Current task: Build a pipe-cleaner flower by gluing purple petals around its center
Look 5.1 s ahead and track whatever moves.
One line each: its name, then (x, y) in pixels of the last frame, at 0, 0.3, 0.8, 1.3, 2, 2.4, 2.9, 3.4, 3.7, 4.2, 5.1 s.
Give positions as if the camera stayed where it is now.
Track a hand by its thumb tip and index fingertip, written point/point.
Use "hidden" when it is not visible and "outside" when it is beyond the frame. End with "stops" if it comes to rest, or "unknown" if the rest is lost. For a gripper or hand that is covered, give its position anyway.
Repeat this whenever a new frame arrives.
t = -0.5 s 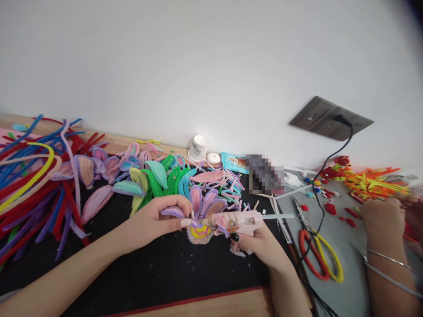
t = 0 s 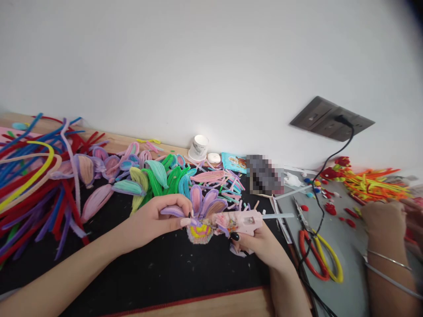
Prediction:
pink hot glue gun: (241, 222) (240, 222) (250, 221) (304, 219) (295, 215) stops
purple and pink pipe-cleaner petal: (173, 212) (173, 212) (172, 212) (172, 211) (178, 212) (210, 255) (229, 219) (229, 220) (229, 219) (227, 216) (224, 213)
left hand: (192, 219)/(185, 219) (191, 221)/(184, 220) (190, 220)/(182, 219) (189, 216)/(183, 217) (193, 220)/(187, 219) (208, 273)/(201, 251) (195, 248)/(207, 246) (197, 251)/(207, 245) (197, 249)/(211, 239) (193, 249)/(209, 241) (193, 247)/(208, 241)
right hand: (232, 234)/(233, 235) (233, 236)/(231, 231) (242, 232)/(244, 236) (299, 235)/(297, 221) (299, 222)/(299, 210) (204, 259)/(209, 265) (227, 217)/(239, 226) (227, 219)/(239, 227) (227, 219)/(239, 227) (226, 215)/(236, 224) (224, 212)/(231, 223)

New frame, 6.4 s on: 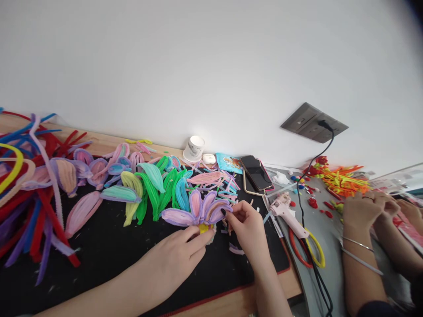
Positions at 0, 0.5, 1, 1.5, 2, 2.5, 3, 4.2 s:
left hand: (193, 249)/(205, 249) (195, 250)/(207, 246) (193, 249)/(206, 244) (190, 249)/(205, 243) (190, 249)/(205, 243) (190, 248)/(205, 244) (188, 251)/(207, 242) (198, 260)/(212, 255)
right hand: (225, 212)/(232, 217) (223, 208)/(228, 216) (222, 207)/(227, 215) (221, 207)/(225, 201) (224, 206)/(220, 201) (226, 208)/(225, 212) (226, 208)/(227, 214) (291, 223)/(295, 214)

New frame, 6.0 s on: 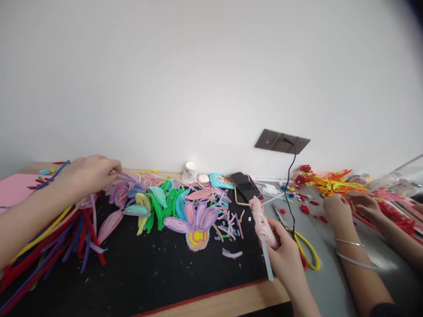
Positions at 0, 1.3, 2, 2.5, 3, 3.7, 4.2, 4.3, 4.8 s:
pink hot glue gun: (262, 224) (231, 230) (230, 236) (229, 236) (229, 236) (230, 236) (229, 237) (228, 237) (252, 225)
purple and peach pipe-cleaner petal: (119, 177) (179, 224) stops
left hand: (118, 171)/(117, 175) (173, 218)/(178, 214) (176, 217)/(177, 217) stops
right hand: (261, 236)/(260, 222) (224, 237)/(227, 245) (226, 243)/(229, 253) (225, 243)/(226, 252) (224, 243)/(225, 253) (225, 243)/(224, 250) (224, 242)/(225, 251) (224, 242)/(225, 251) (244, 234)/(245, 238)

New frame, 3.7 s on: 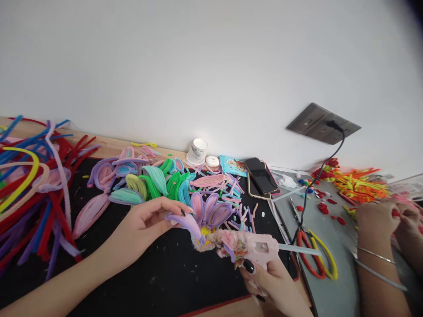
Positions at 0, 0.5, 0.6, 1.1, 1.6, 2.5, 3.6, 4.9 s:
pink hot glue gun: (252, 247) (251, 249) (250, 249) (281, 237) (335, 226) (316, 231) stops
purple and peach pipe-cleaner petal: (185, 223) (184, 221) (184, 221) (185, 221) (180, 211) (199, 211) stops
left hand: (179, 220)/(178, 219) (178, 217)/(177, 218) (178, 217)/(177, 218) (179, 217)/(180, 214) (178, 208)/(177, 199) (190, 204)/(212, 202) (204, 210)/(209, 208) (199, 215)/(199, 212)
right hand: (248, 261)/(241, 262) (248, 262)/(242, 263) (249, 263)/(242, 263) (274, 249)/(267, 248) (323, 235)/(330, 230) (344, 237)/(333, 223) (328, 237)/(311, 224) (324, 237)/(306, 225)

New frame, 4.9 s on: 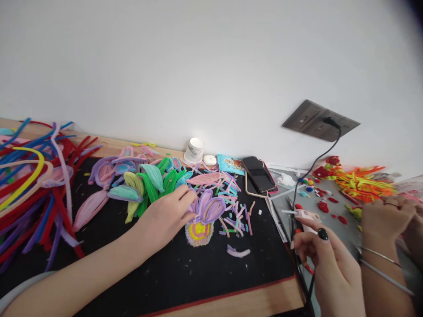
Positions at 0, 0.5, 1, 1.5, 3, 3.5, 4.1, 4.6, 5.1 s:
purple and peach pipe-cleaner petal: (194, 206) (194, 205) (192, 204) (192, 204) (183, 208) stops
left hand: (193, 211)/(194, 208) (192, 210)/(194, 210) (193, 211)/(195, 214) (190, 212)/(193, 207) (176, 206)/(172, 209) (171, 209)/(171, 209) (172, 212)/(168, 219) (173, 213)/(171, 220) (173, 209)/(170, 223)
right hand: (316, 232)/(301, 221) (215, 241)/(200, 226) (199, 247)/(191, 223) (197, 248)/(191, 224) (194, 243)/(190, 219) stops

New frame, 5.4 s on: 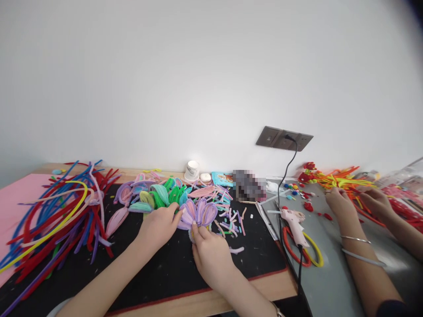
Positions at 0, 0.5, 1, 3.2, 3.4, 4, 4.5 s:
purple, pink and blue pipe-cleaner petal: hidden hidden hidden (121, 180) (111, 165) (160, 193) (184, 212)
left hand: (180, 211)/(177, 212) (172, 213)/(179, 207) (171, 216)/(179, 209) (124, 171)/(122, 177) (106, 158)/(108, 159) (159, 191)/(159, 186) (188, 208)/(180, 200)
right hand: (197, 243)/(192, 224) (197, 243)/(192, 225) (197, 244)/(192, 225) (205, 247)/(204, 257) (206, 247)/(205, 257) (281, 234)/(277, 237) (292, 228)/(300, 227)

